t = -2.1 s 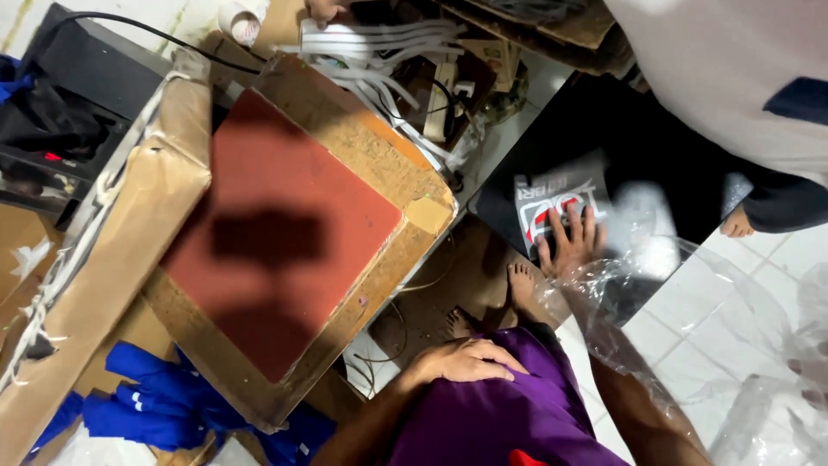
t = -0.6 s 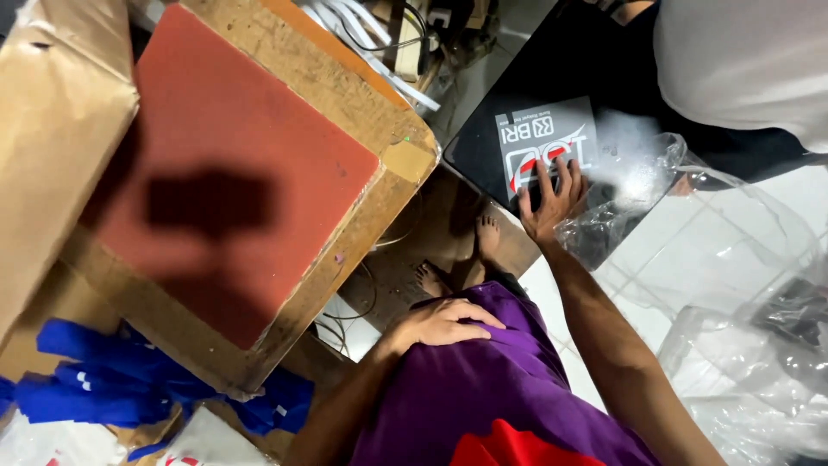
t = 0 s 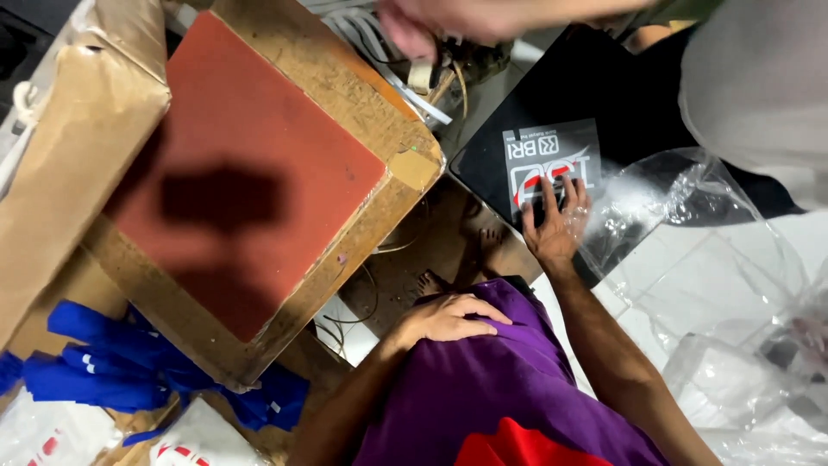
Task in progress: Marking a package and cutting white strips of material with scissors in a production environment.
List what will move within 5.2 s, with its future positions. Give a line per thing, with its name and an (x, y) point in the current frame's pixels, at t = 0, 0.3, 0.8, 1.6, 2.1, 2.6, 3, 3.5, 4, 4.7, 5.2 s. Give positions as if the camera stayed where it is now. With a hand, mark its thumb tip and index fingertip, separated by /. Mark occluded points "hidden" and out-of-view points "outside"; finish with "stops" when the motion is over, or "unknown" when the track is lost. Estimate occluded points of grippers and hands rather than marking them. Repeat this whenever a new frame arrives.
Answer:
white striped transfer film strip: hidden hidden hidden hidden (335, 7) (337, 70) (341, 167) (266, 360) (336, 385) (292, 416) (198, 355)
left hand: (496, 333)/(509, 323) (502, 324)/(515, 314) (469, 336)/(484, 325) (414, 246)/(433, 227) (416, 210)/(433, 196) (414, 212)/(431, 195) (303, 161)/(286, 121) (166, 429)/(124, 375) (256, 438)/(257, 402) outside/(219, 444) (252, 382)/(247, 373)
right hand: (526, 205)/(545, 178) (532, 205)/(553, 179) (547, 205)/(567, 187) (361, 8)/outside outside unknown

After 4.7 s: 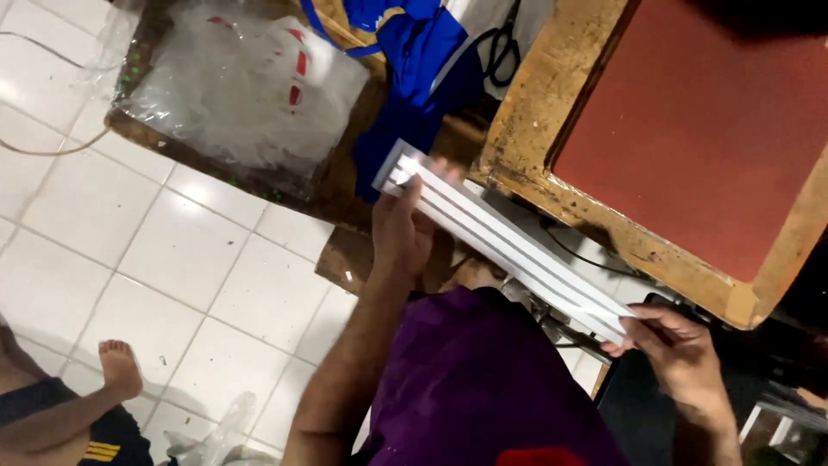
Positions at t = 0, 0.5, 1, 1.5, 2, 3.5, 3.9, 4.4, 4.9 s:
white striped transfer film strip: (505, 246) (567, 128) (61, 25) (42, 23) outside (650, 225) (654, 238) (649, 238) (643, 228)
black scissors: (505, 45) (505, 45) (505, 43) (531, 31) (515, 15) (667, 379) (677, 378) (682, 369) (680, 366)
left hand: (422, 177)/(429, 157) (558, 204)/(554, 190) (89, 86)/(54, 39) (65, 80)/(41, 36) (314, 60)/(288, 29) (634, 282)/(625, 286) (639, 308)/(630, 300) (635, 308)/(631, 298) (632, 304)/(626, 295)
right hand: (627, 323)/(622, 311) (583, 240)/(567, 235) (499, 75)/(491, 80) (518, 62)/(543, 59) (500, 38)/(503, 59) (684, 403)/(614, 391) (699, 407)/(619, 385) (695, 388)/(625, 375) (680, 385)/(636, 395)

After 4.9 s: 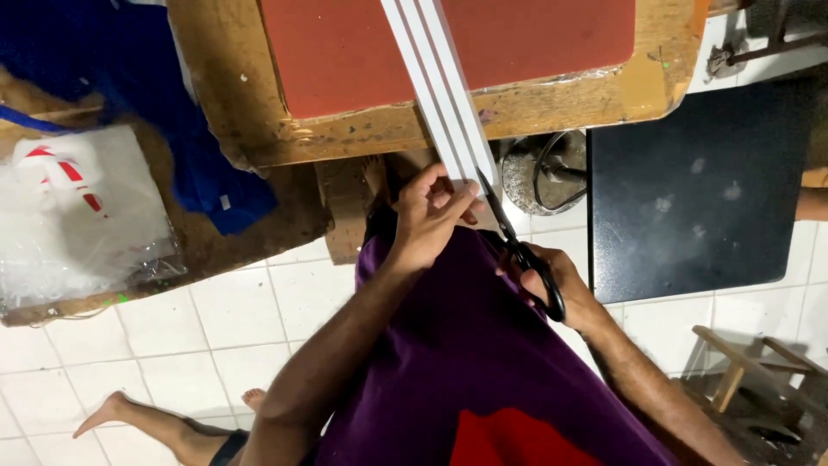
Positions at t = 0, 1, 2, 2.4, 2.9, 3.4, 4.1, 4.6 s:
white striped transfer film strip: (435, 88) (437, 91) (422, 68) (415, 59) (398, 60) (397, 62) (383, 59) (372, 32)
black scissors: (517, 249) (504, 221) (480, 203) (478, 201) (469, 195) (470, 180) (440, 130) (409, 119)
left hand: (475, 186)/(472, 176) (482, 201)/(479, 179) (437, 145)/(442, 153) (437, 142)/(443, 149) (431, 138)/(434, 145) (435, 141)/(435, 144) (417, 141)/(417, 137) (358, 56)/(386, 83)
right hand: (521, 274)/(516, 290) (502, 227)/(500, 256) (494, 208)/(483, 242) (491, 204)/(478, 244) (477, 195)/(471, 233) (475, 177)/(470, 216) (436, 121)/(440, 171) (410, 97)/(403, 159)

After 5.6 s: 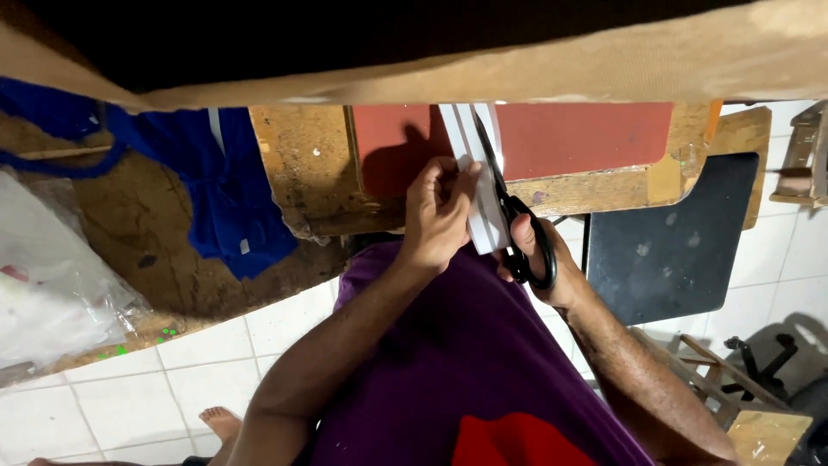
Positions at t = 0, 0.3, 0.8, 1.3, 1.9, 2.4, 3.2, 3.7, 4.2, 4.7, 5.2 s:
white striped transfer film strip: (468, 142) (463, 140) (464, 144) (466, 138) (476, 137) (473, 136) (464, 134) (519, 207) (566, 277) (631, 369) (661, 394)
black scissors: (512, 207) (505, 203) (504, 192) (501, 177) (499, 142) (495, 133) (511, 181) (558, 268) (600, 330) (620, 370) (629, 373)
left hand: (472, 156)/(471, 169) (467, 152)/(466, 165) (464, 166)/(463, 179) (468, 177)/(467, 191) (488, 186)/(484, 197) (483, 180)/(483, 193) (429, 58)/(441, 97) (510, 183)/(496, 203) (562, 275)/(544, 292) (644, 374)/(620, 341) (685, 409)/(669, 365)
right hand: (516, 209)/(498, 248) (509, 198)/(492, 241) (502, 184)/(484, 229) (498, 161)/(479, 226) (501, 104)/(438, 160) (487, 80)/(445, 151) (545, 180)/(496, 202) (590, 310)/(540, 298) (631, 402)/(581, 347) outside/(594, 373) outside/(609, 376)

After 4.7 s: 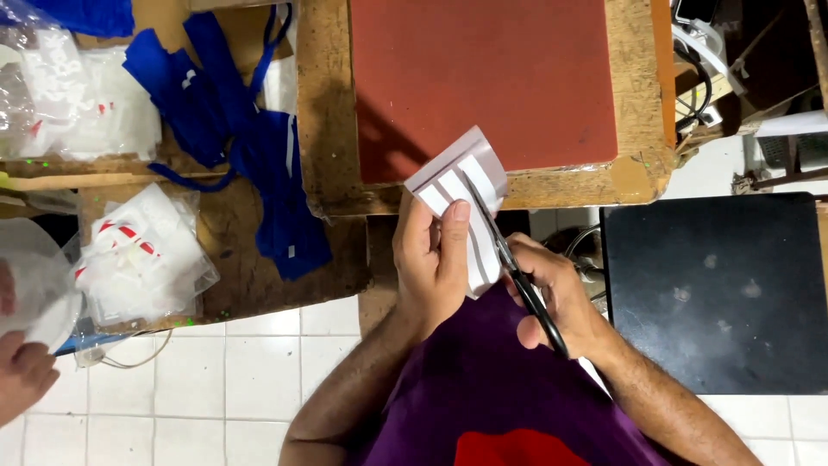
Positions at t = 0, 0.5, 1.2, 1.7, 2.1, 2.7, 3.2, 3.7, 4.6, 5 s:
white striped transfer film strip: (466, 207) (485, 221) (503, 226) (440, 201) (451, 221) (463, 243) (460, 246) (456, 249) (463, 271) (460, 279)
black scissors: (515, 272) (530, 281) (535, 275) (567, 298) (568, 307) (559, 306) (568, 318) (571, 311) (568, 313) (561, 314)
left hand: (463, 198)/(461, 191) (490, 217)/(501, 209) (502, 226)/(505, 228) (432, 198)/(432, 197) (447, 220)/(442, 220) (470, 250)/(469, 242) (474, 248)/(474, 261) (472, 249)/(465, 269) (479, 274)/(476, 290) (481, 280)/(477, 298)
right hand: (536, 352)/(514, 299) (552, 363)/(532, 307) (559, 358)/(528, 303) (597, 361)/(531, 315) (615, 358)/(522, 311) (603, 360)/(526, 326) (609, 377)/(514, 303) (611, 373)/(541, 323) (601, 374)/(549, 326) (597, 374)/(562, 341)

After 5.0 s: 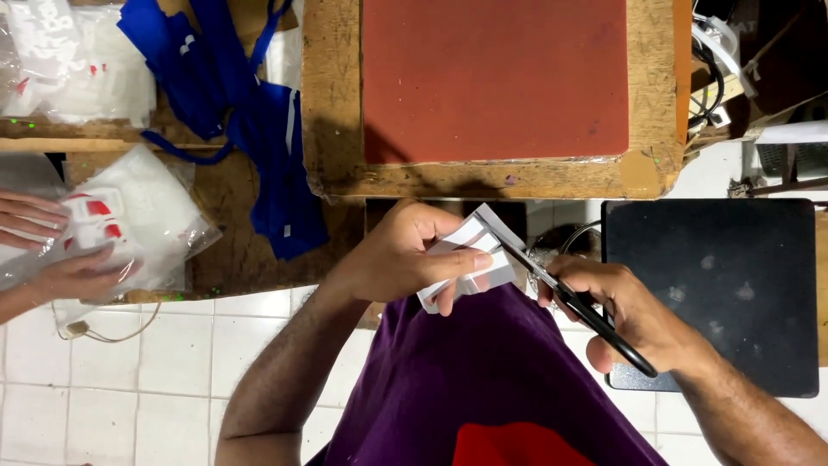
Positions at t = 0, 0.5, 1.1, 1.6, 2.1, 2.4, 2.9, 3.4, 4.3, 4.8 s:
white striped transfer film strip: (468, 259) (467, 269) (449, 180) (491, 133) (494, 204) (481, 185) (468, 116) (483, 154) (470, 139) (467, 142)
black scissors: (569, 300) (557, 304) (549, 222) (715, 97) outside outside (691, 265) (544, 316) (522, 227) (526, 202)
single white film strip: hidden hidden (483, 186) (646, 98) (667, 7) hidden hidden hidden hidden hidden
left hand: (491, 261)/(485, 280) (488, 276)/(477, 295) (480, 134)/(475, 137) (495, 74)/(484, 72) (435, 65)/(425, 57) (400, 62)/(387, 50) (480, 207)/(476, 196) (496, 210)/(495, 216) (494, 217)/(495, 219) (481, 224)/(484, 223)
right hand: (606, 360)/(567, 328) (591, 373)/(551, 326) (500, 233)/(509, 229) (666, 76)/(673, 90) outside outside (664, 254)/(662, 257) (525, 308)/(527, 323) (502, 224)/(510, 225) (497, 220)/(506, 221)

